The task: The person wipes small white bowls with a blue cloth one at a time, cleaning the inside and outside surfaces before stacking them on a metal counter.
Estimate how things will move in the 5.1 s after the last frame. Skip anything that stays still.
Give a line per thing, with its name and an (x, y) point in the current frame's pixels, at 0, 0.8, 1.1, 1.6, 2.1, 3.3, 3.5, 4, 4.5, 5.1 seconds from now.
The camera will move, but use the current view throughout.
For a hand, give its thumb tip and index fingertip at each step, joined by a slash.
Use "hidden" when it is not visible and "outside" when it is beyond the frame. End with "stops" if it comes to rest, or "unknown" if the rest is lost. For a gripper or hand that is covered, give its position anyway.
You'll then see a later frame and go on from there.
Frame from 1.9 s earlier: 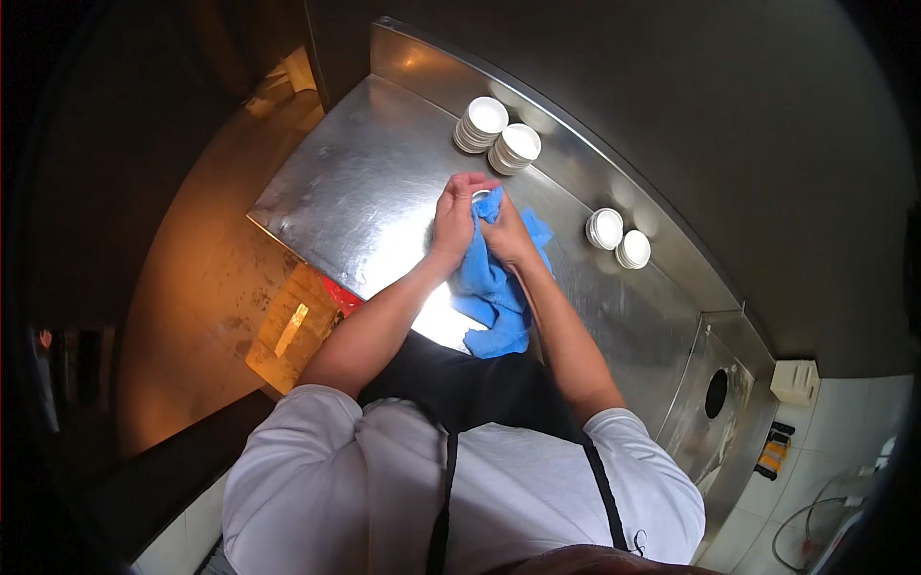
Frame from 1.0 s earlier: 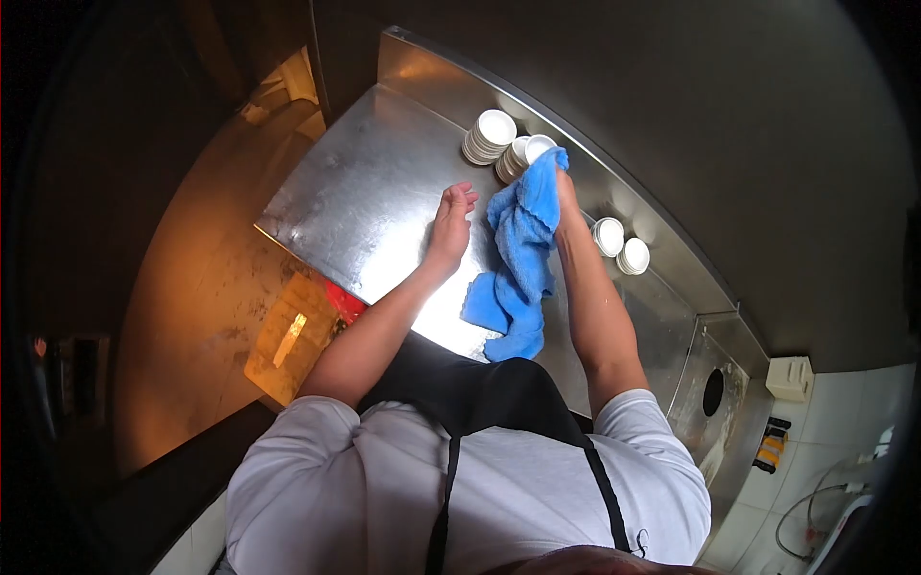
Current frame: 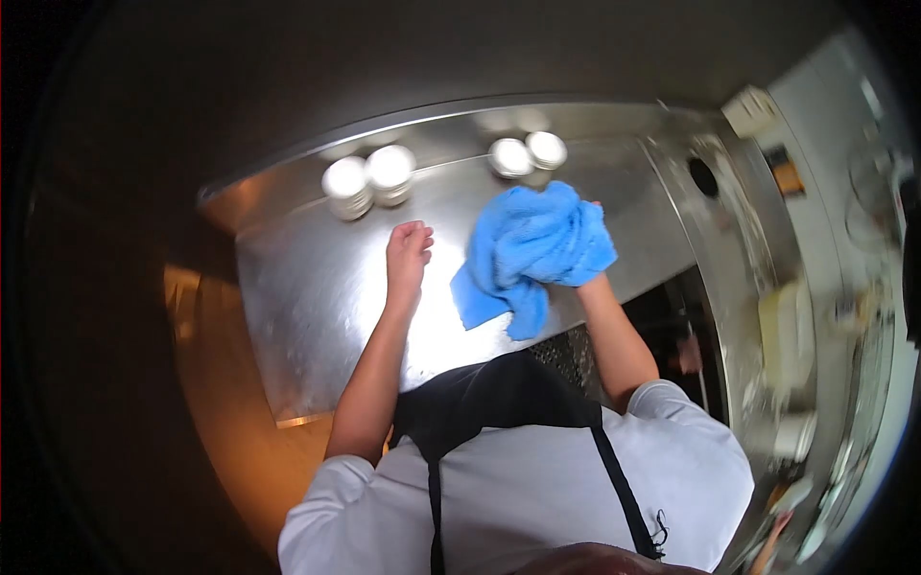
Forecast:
blue cloth: (530, 247) (599, 274) (548, 275) (522, 287) (519, 280) (567, 261) (574, 253) (526, 269) (520, 268) (517, 254)
stack of small white bowls: (509, 157) (500, 161) (515, 218) (515, 228) (512, 223) (490, 230) (488, 233) (498, 255) (476, 248) (488, 257)
left hand: (418, 223)/(421, 225) (496, 157)/(484, 148) (513, 214)/(498, 199) (517, 236)/(503, 212) (513, 215)/(511, 197) (458, 201)/(496, 203) (456, 203)/(497, 208) (494, 209)/(520, 227) (463, 214)/(491, 216) (479, 223)/(489, 219)
right hand: (546, 216)/(538, 212) (636, 258)/(616, 248) (576, 231)/(555, 236) (528, 229)/(529, 225) (537, 215)/(528, 216) (566, 245)/(573, 234) (571, 237)/(575, 230) (501, 248)/(499, 219) (495, 232)/(491, 217) (494, 206)/(488, 187)

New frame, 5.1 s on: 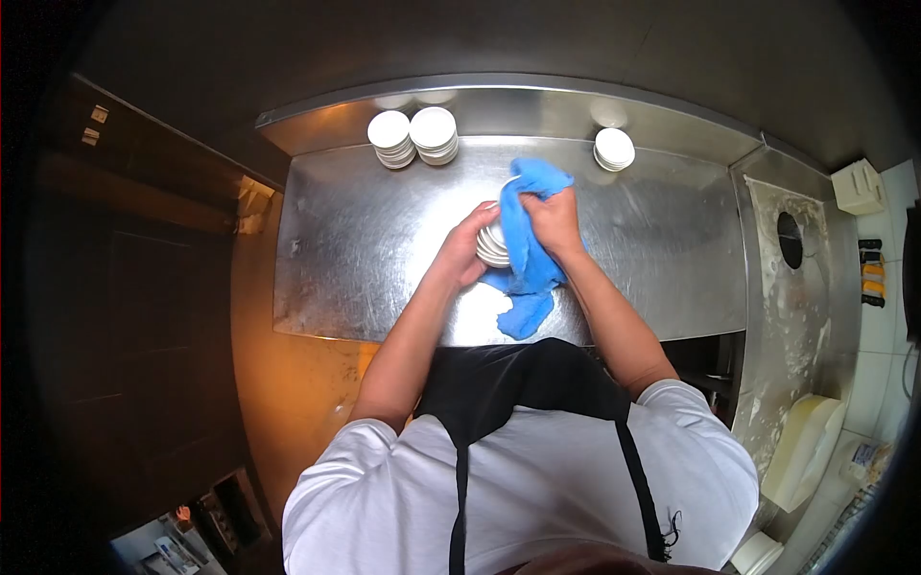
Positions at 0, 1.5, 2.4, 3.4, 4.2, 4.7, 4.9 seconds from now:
blue cloth: (528, 252) (522, 237) (500, 249) (545, 247) (512, 272) (523, 244) (506, 267)
stack of small white bowls: (494, 244) (434, 241) (459, 223) (442, 228) (480, 249) (480, 236) (480, 235)
small white bowl: (514, 187) (471, 149) stops
small white bowl: hidden (426, 233) hidden (431, 217) (478, 202) stops
left hand: (492, 207)/(511, 204) (404, 220)/(442, 215) (446, 192)/(482, 194) (404, 193)/(448, 196) (476, 191)/(510, 201) (464, 190)/(491, 190) (514, 211)/(532, 218)
right hand: (520, 193)/(518, 171) (504, 154)/(487, 170) (490, 170)/(497, 173) (573, 195)/(579, 199) (485, 198)/(497, 169) (559, 170)/(562, 159) (500, 220)/(496, 187)

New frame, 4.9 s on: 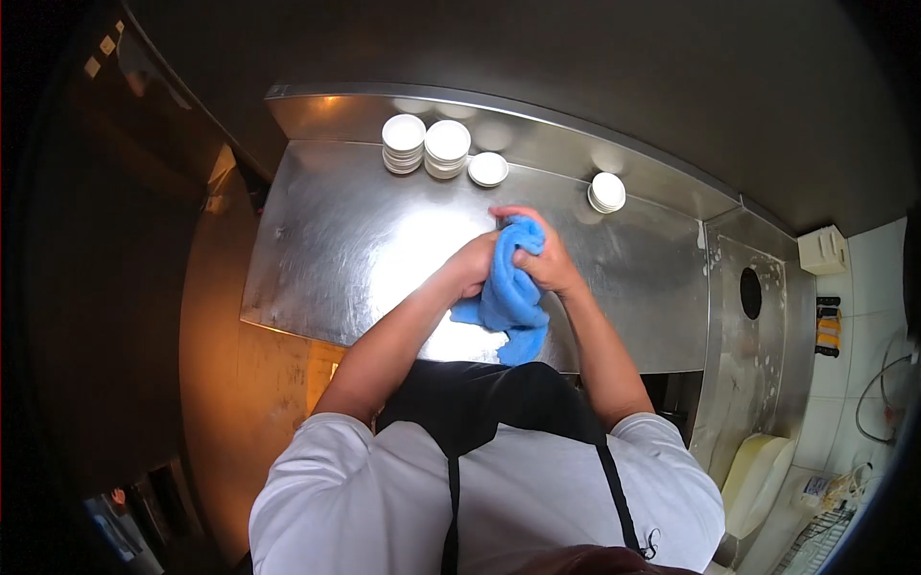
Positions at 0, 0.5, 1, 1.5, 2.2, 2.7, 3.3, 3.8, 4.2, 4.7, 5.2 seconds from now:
blue cloth: (511, 287) (522, 272) (511, 277) (512, 276) (510, 291) (518, 292) (521, 314) (521, 312) (525, 288) stops
stack of small white bowls: (482, 254) (480, 251) (457, 237) (460, 240) (489, 270) (493, 272) (495, 272) (496, 270) (490, 268) (498, 260) (501, 279)
small white bowl: (490, 219) (482, 214) (503, 176) (486, 164) (493, 167) stops
small white bowl: hidden hidden (457, 229) (459, 231) (480, 239) (496, 244) (504, 240) (505, 238) (498, 240) (522, 220) (521, 232)
left hand: (521, 235)/(533, 245) (472, 205)/(489, 211) (434, 198)/(457, 211) (438, 210)/(469, 218) (480, 198)/(518, 224) (492, 208)/(517, 226) (500, 209)/(507, 237) (499, 208)/(507, 233) (495, 197)/(518, 233) (508, 218)/(504, 229) (521, 237)/(529, 245)
right hand: (515, 242)/(511, 210) (542, 217)/(556, 199) (516, 177)/(514, 192) (507, 165)/(511, 178) (503, 269)/(507, 249) (513, 243)/(520, 224) (513, 260)/(505, 251) (507, 256)/(506, 244) (517, 233)/(523, 212) (532, 214)/(545, 217) (539, 219)/(526, 214)

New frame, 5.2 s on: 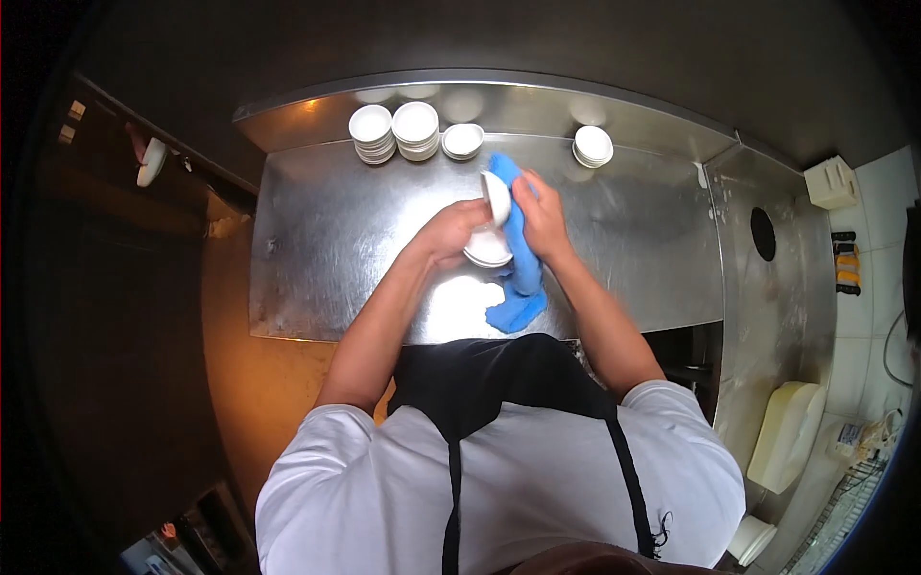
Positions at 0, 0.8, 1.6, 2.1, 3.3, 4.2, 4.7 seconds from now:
stack of small white bowls: (486, 250) (466, 233) (478, 249) (457, 211) (486, 195) (475, 206) (491, 206)
small white bowl: (495, 198) (468, 184) (462, 136) stops
small white bowl: hidden hidden hidden (457, 207) hidden (473, 202) (491, 202)
left hand: (498, 204)/(511, 211) (460, 191)/(467, 208) (456, 200)/(470, 216) (429, 192)/(453, 186) (478, 173)/(489, 179) (459, 164)/(485, 178) (478, 185)/(479, 197)
right hand: (512, 182)/(500, 179) (503, 189)/(504, 181) (471, 127)/(487, 119) (540, 182)/(550, 174) (491, 217)/(489, 208) (512, 193)/(511, 179) (515, 179)/(518, 183)

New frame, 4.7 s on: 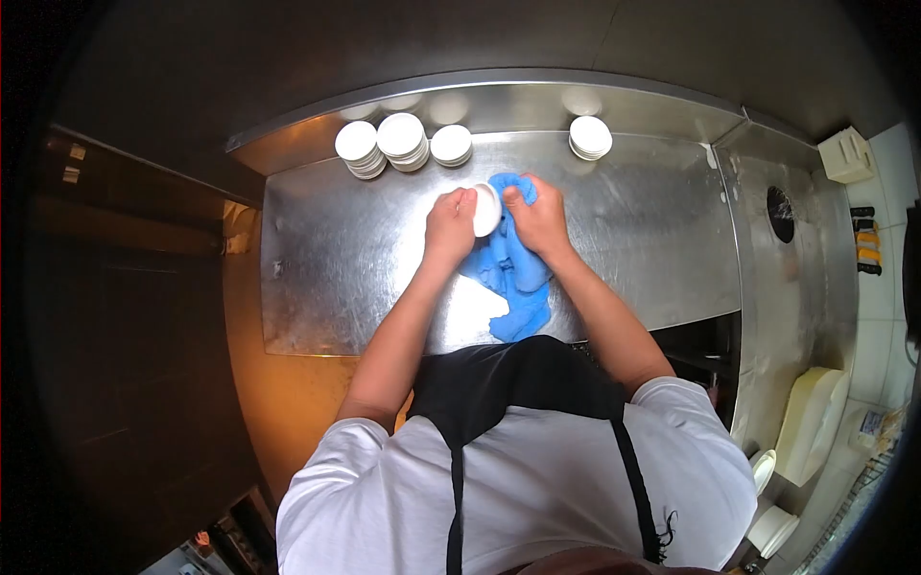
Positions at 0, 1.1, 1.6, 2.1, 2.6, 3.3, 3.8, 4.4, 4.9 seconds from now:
blue cloth: (512, 267) (508, 274) (518, 264) (514, 263) (515, 266) (518, 275) (519, 283) (510, 280) (467, 261)
small white bowl: (485, 208) (456, 207) (472, 205) (469, 206) (441, 153) (449, 142) stops
small white bowl: hidden (476, 247) (472, 229) (469, 214) (466, 202) (476, 203) (467, 200) (454, 196) (449, 161)
left hand: (469, 193)/(473, 204) (484, 197)/(491, 197) (484, 211)/(496, 214) (493, 193)/(505, 193) (445, 163)/(460, 170) (438, 159)/(483, 174) (444, 179)/(479, 190) (459, 176)/(458, 171) (436, 145)/(449, 137)
right hand: (501, 188)/(507, 189) (489, 219)/(490, 200) (478, 250)/(468, 226) (492, 178)/(488, 174) (511, 206)/(511, 203) (493, 211)/(491, 197) (473, 225)/(471, 213) (484, 198)/(486, 185) (481, 210)/(476, 190)

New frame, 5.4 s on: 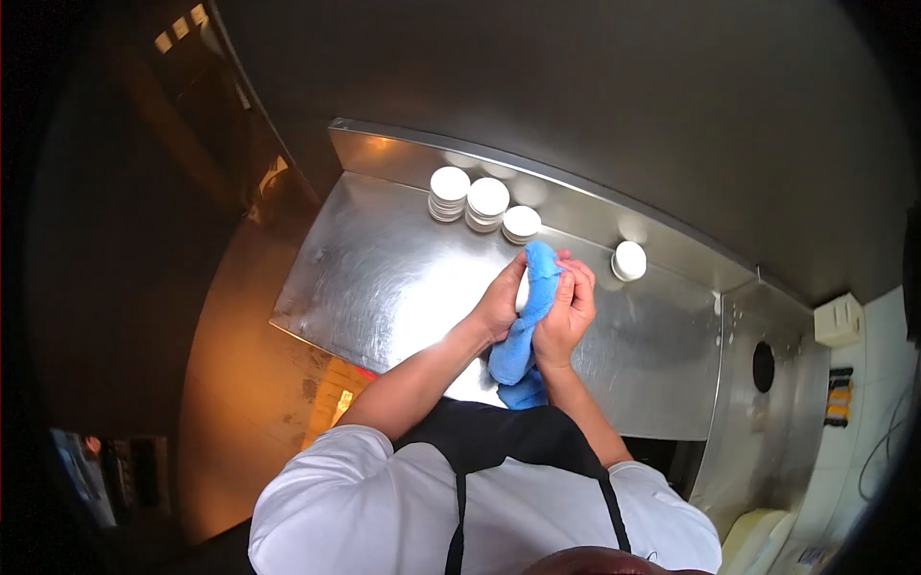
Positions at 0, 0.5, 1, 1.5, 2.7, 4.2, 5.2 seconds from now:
blue cloth: (524, 323) (492, 342) (470, 359) (442, 331) (457, 347) (603, 357) (577, 371)
small white bowl: (524, 290) (489, 305) (478, 307) (457, 273) (485, 281) (526, 220) (526, 220)
stack of small white bowls: (627, 262) (627, 262) (627, 262) (627, 262) (627, 262) (628, 261) (537, 318)
left hand: (537, 263)/(557, 250) (494, 279)/(517, 274) (475, 289)/(465, 246) (467, 264)/(480, 253) (458, 290)/(454, 288) (626, 257)/(612, 253) (535, 302)/(547, 293)
right hand: (564, 275)/(553, 266) (517, 295)/(515, 276) (500, 288)/(493, 283) (467, 284)/(468, 270) (495, 285)/(502, 296) (680, 342)/(651, 329) (561, 307)/(573, 307)

